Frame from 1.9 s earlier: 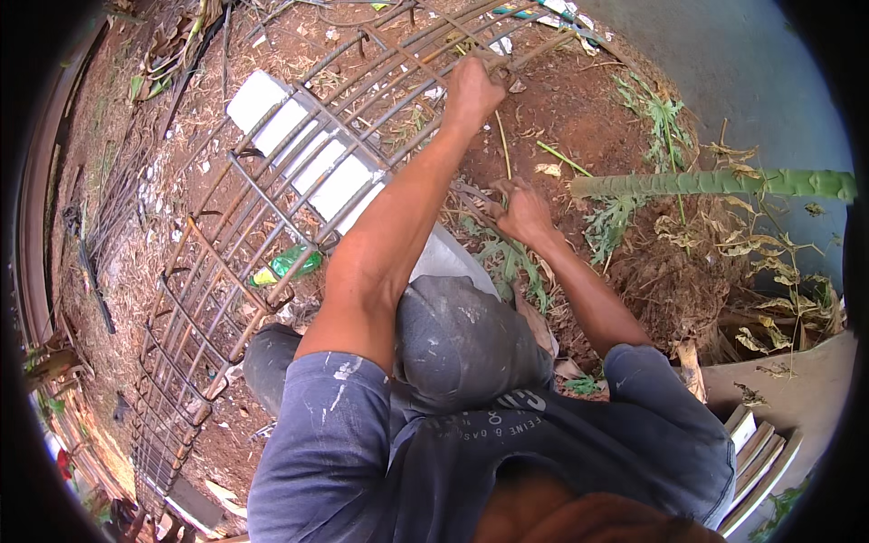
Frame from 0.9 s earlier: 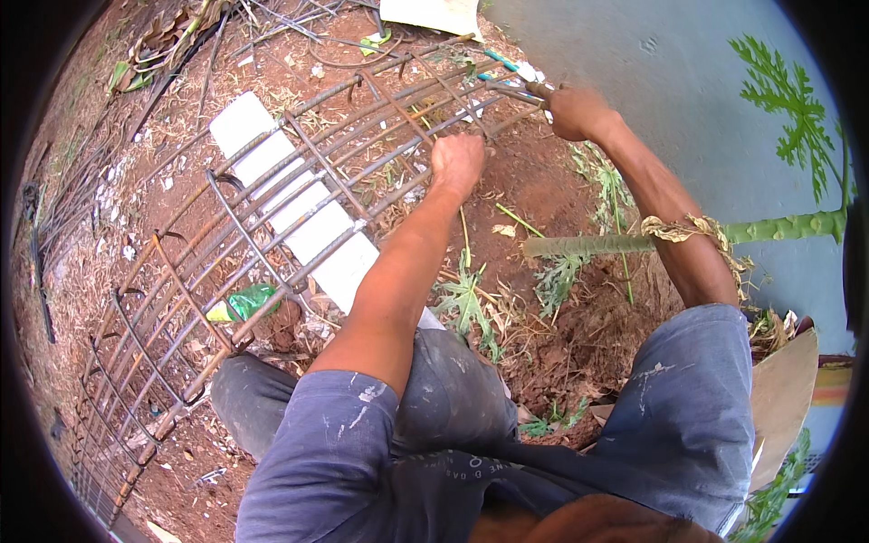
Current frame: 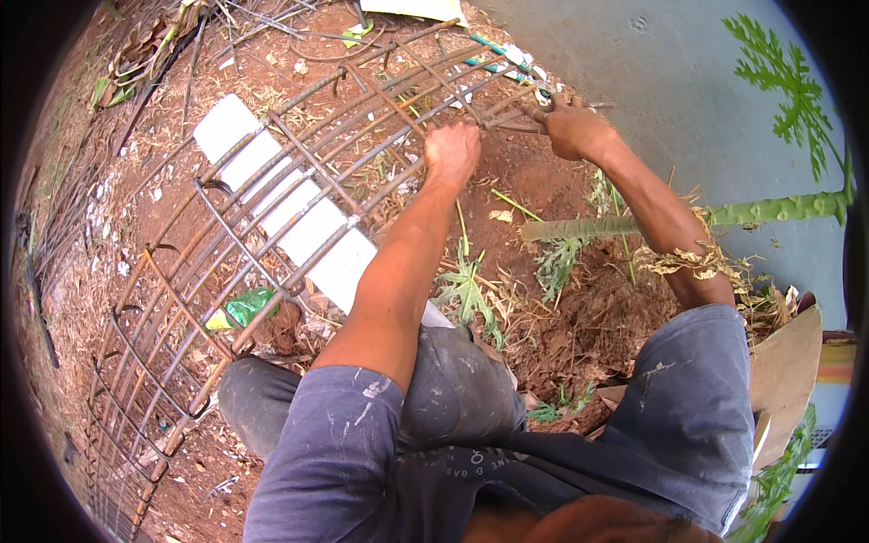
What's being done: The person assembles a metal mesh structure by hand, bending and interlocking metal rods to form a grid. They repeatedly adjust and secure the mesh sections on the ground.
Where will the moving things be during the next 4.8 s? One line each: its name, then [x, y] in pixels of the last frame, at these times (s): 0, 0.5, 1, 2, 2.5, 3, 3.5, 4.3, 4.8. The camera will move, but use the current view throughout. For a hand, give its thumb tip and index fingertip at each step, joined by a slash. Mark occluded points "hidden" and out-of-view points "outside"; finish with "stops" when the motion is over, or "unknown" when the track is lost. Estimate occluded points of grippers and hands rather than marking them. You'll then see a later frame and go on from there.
metal pincer pliers: [527, 121] [528, 128] [541, 180] [525, 163] [526, 171] [544, 150] [481, 174] [328, 246] [274, 306]
left hand: [467, 138]/[464, 146] [465, 141]/[464, 143] [524, 159]/[542, 135] [522, 186]/[550, 166] [527, 191]/[552, 169] [543, 163]/[558, 141] [487, 198]/[508, 187] [299, 277]/[291, 223] [356, 290]/[354, 285]
right hand: [558, 134]/[527, 107] [563, 142]/[554, 140] [526, 171]/[532, 184] [527, 204]/[535, 200] [538, 198]/[548, 196] [573, 174]/[582, 152] [483, 210]/[492, 218] [366, 293]/[377, 271] [319, 358]/[333, 311]

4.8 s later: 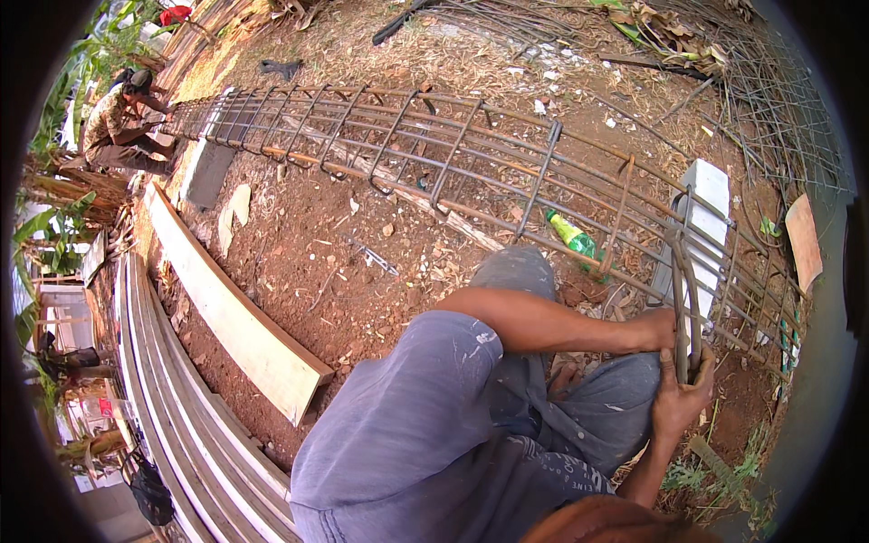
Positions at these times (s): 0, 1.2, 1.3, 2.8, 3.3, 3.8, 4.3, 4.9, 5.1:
metal pincer pliers: [684, 301] [610, 368] [606, 378] hidden hidden hidden hidden outside outside
left hand: [683, 347]/[678, 343] [516, 462]/[523, 444] [504, 477]/[512, 456] [240, 173]/[261, 185] [313, 318]/[317, 333] [292, 138]/[288, 195] outside outside outside
right hand: [668, 348]/[691, 343] [616, 402]/[643, 381] [615, 414]/[642, 393] [774, 263]/[788, 299] [703, 86]/[736, 111] [652, 13]/[673, 17] outside outside outside

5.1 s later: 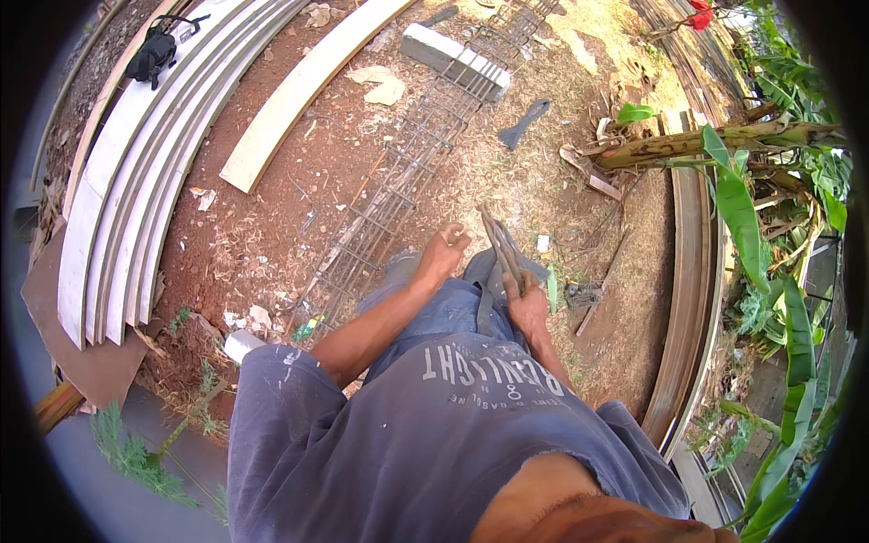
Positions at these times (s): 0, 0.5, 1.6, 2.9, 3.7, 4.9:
metal pincer pliers: [501, 248] [458, 184] [524, 152] [385, 225] [394, 226] [375, 347]
long rebar cage: [407, 163] [407, 163] [407, 163] [375, 202] [376, 205] [325, 307]
left hand: [465, 237]/[459, 233] [441, 174]/[445, 183] [401, 265]/[415, 257] [376, 259]/[357, 249] [381, 261]/[368, 260] [337, 431]/[345, 433]
right hand: [500, 277]/[512, 276] [485, 212]/[495, 189] [520, 159]/[529, 171] [400, 218]/[388, 208] [407, 213]/[393, 213] [381, 352]/[378, 341]

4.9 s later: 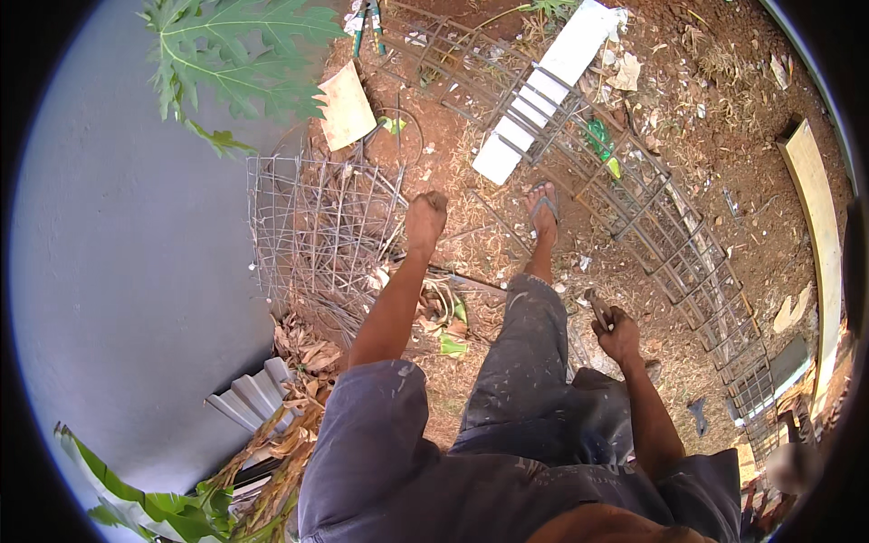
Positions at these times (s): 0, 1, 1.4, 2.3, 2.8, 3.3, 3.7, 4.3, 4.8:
metal pincer pliers: [600, 311] [537, 137] [535, 151] [630, 361] [605, 457] [611, 431] [645, 345] [595, 143] [592, 149]
long rebar cage: [672, 251] [660, 222] [667, 244] [687, 263] stops
left hand: [446, 198]/[438, 205] [440, 103]/[434, 100] [436, 88]/[429, 84] [517, 226]/[500, 224] [649, 389]/[644, 369] [582, 366]/[576, 350] [526, 360]/[518, 347] [498, 341]/[491, 336] [493, 307]/[488, 309]
right hand: [595, 324]/[607, 317] [538, 151]/[549, 132] [534, 163]/[543, 147] [617, 379]/[625, 375] [603, 453]/[598, 451] [596, 443]/[592, 442] [634, 361]/[640, 349] [581, 170]/[595, 168] [579, 179]/[597, 165]

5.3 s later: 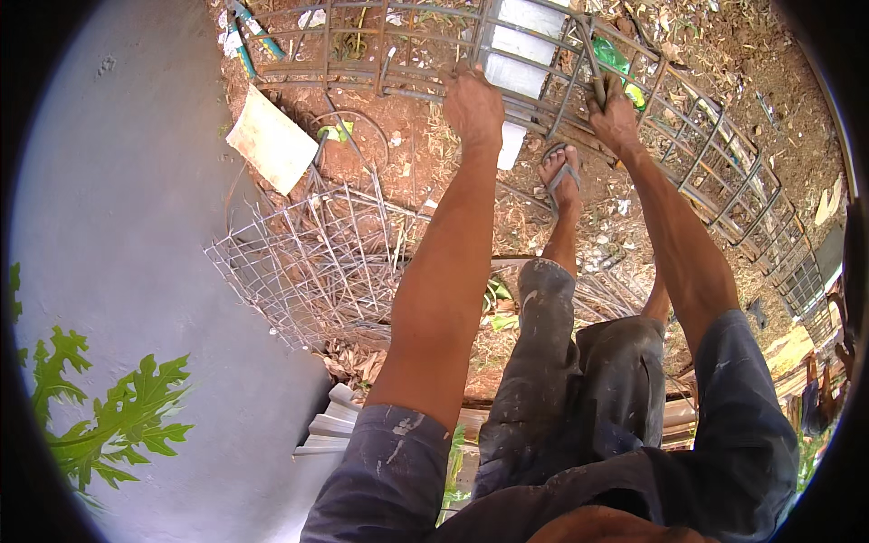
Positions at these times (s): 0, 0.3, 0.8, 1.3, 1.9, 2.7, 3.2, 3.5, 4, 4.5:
metal pincer pliers: [595, 71] [594, 68] [596, 77] [592, 78] [584, 74] [592, 48] [586, 59] [583, 57] [628, 122] [604, 225]
left hand: [483, 75]/[471, 75] [465, 72]/[453, 82] [469, 172]/[460, 174] [541, 301]/[530, 294] [549, 305]/[549, 289] [565, 305]/[562, 284] [565, 307]/[560, 286] [566, 310]/[561, 289] [564, 287]/[561, 273] [533, 274]/[532, 264]
right hand: [585, 94]/[596, 80] [584, 94]/[597, 78] [585, 104]/[597, 87] [586, 109]/[601, 88] [577, 118]/[590, 98] [591, 70]/[596, 55] [587, 79]/[594, 66] [586, 78]/[592, 65] [611, 142]/[615, 136] [605, 247]/[612, 244]

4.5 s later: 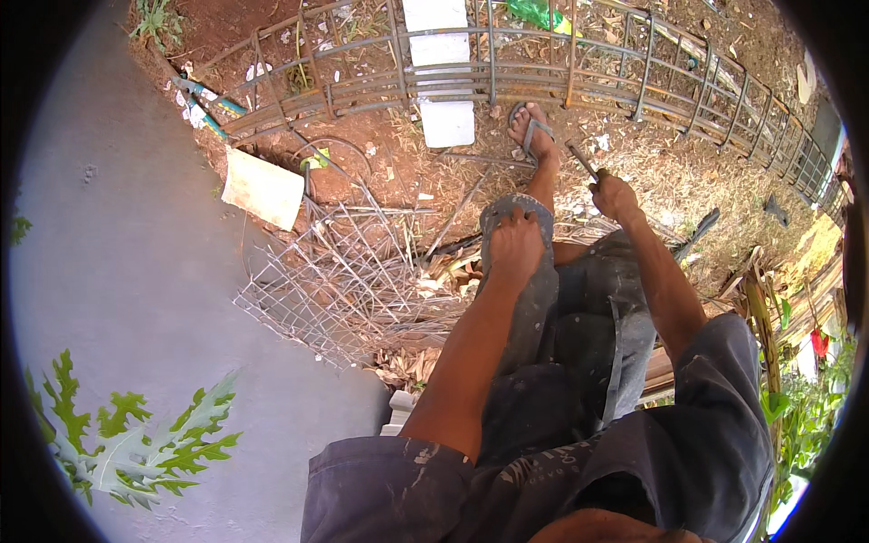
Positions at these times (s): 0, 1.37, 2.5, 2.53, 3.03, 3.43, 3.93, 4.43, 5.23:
metal pincer pliers: [584, 164] [686, 206] [772, 258] [768, 256] [770, 216] [770, 186] [766, 152] [762, 135] [770, 136]
long rebar cage: [686, 81] [686, 81] [686, 81] [686, 81] [727, 123] [729, 122] [728, 124] [729, 124] [744, 134]
left hand: [526, 231]/[523, 222] [535, 225]/[529, 214] [777, 166]/[772, 163] [772, 158]/[767, 156] [754, 134]/[738, 109] [756, 125]/[746, 115] [756, 125]/[744, 112] [755, 123]/[745, 109] [766, 124]/[764, 117]
right hand: [591, 185]/[598, 181] [681, 220]/[684, 223] [772, 250]/[768, 245] [769, 250]/[765, 247] [733, 251]/[729, 250] [744, 240]/[739, 235] [767, 154]/[760, 145] [763, 142]/[757, 128] [772, 138]/[767, 131]

